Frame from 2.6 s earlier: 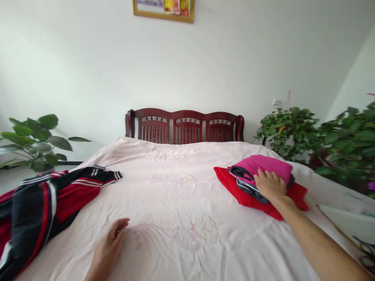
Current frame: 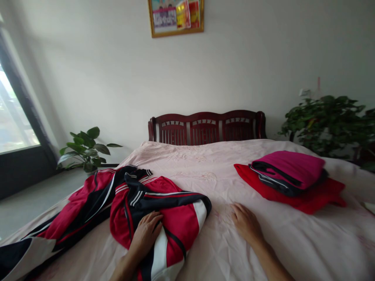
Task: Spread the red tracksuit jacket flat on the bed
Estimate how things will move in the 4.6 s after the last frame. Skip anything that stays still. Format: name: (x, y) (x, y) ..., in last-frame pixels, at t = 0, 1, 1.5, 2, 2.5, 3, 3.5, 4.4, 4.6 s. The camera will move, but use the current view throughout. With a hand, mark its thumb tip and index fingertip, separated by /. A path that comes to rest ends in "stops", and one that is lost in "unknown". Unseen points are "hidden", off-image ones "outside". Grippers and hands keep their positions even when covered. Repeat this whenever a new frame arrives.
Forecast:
left hand: (160, 223)/(163, 216) (161, 223)/(163, 217) (161, 223)/(164, 217) (161, 223)/(164, 217) (161, 223)/(164, 217) (161, 223)/(164, 217) (161, 223)/(165, 217) outside/(173, 242) outside/(175, 244)

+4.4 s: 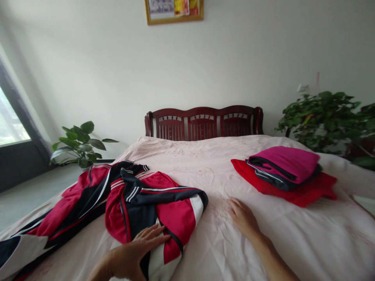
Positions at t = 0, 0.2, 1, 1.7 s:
left hand: outside/(169, 236) outside/(172, 238) (160, 241)/(171, 230) (163, 227)/(164, 226)

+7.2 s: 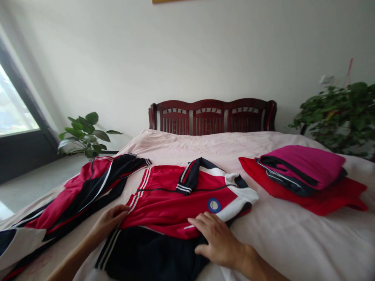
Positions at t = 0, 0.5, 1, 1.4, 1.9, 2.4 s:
red, navy and white tracksuit jacket: (176, 211) (177, 213) (180, 213) (180, 214) (180, 217) (177, 218)
left hand: (130, 211)/(131, 212) (126, 215)/(127, 215) (166, 203)/(166, 197) (165, 213)/(165, 199) (151, 220)/(155, 206) (133, 280)/(145, 266)
right hand: (199, 243)/(189, 222) (209, 258)/(203, 261) (191, 254)/(179, 246) (195, 216)/(191, 203) (232, 213)/(229, 200) (240, 213)/(233, 202)

